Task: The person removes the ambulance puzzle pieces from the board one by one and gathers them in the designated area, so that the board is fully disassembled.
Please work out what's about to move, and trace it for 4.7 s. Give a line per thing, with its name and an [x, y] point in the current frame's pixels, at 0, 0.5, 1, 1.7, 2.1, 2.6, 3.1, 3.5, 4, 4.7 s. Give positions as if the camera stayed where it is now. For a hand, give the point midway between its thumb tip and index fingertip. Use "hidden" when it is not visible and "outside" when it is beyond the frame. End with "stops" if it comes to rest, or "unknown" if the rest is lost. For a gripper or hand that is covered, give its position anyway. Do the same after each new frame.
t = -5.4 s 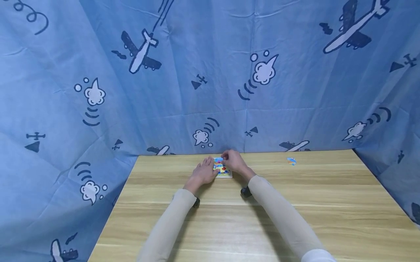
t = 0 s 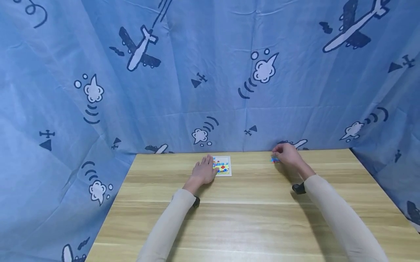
green corner puzzle piece: hidden [212, 160] [212, 160] [212, 160] [212, 160] [212, 160] [212, 159] [211, 159] [212, 158] [224, 153]
right hand: [280, 153] [261, 152] [240, 154] [224, 160] [222, 163] [222, 163] [221, 162] [221, 162] [223, 160] [234, 152]

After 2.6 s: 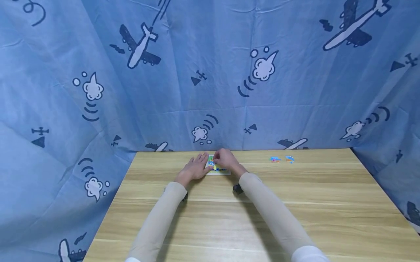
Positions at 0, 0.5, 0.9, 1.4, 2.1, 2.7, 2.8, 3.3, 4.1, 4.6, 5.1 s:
green corner puzzle piece: [211, 158] [211, 157] [211, 157] [212, 156] [224, 151] [250, 151] [252, 152] [257, 155] [260, 158] stops
right hand: [221, 161] [221, 160] [221, 160] [222, 159] [233, 150] [260, 149] [263, 150] [268, 153] [271, 157] [271, 156] [258, 154]

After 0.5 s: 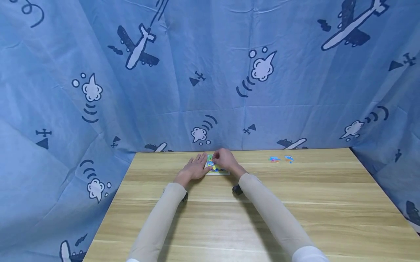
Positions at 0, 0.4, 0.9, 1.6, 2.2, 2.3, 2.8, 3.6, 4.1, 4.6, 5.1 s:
green corner puzzle piece: [211, 157] [210, 158] [211, 156] [223, 151] [249, 151] [251, 152] [256, 155] [259, 158] stops
right hand: [220, 160] [220, 161] [222, 159] [233, 150] [259, 149] [262, 150] [267, 153] [270, 156] [270, 156] [257, 155] [241, 157]

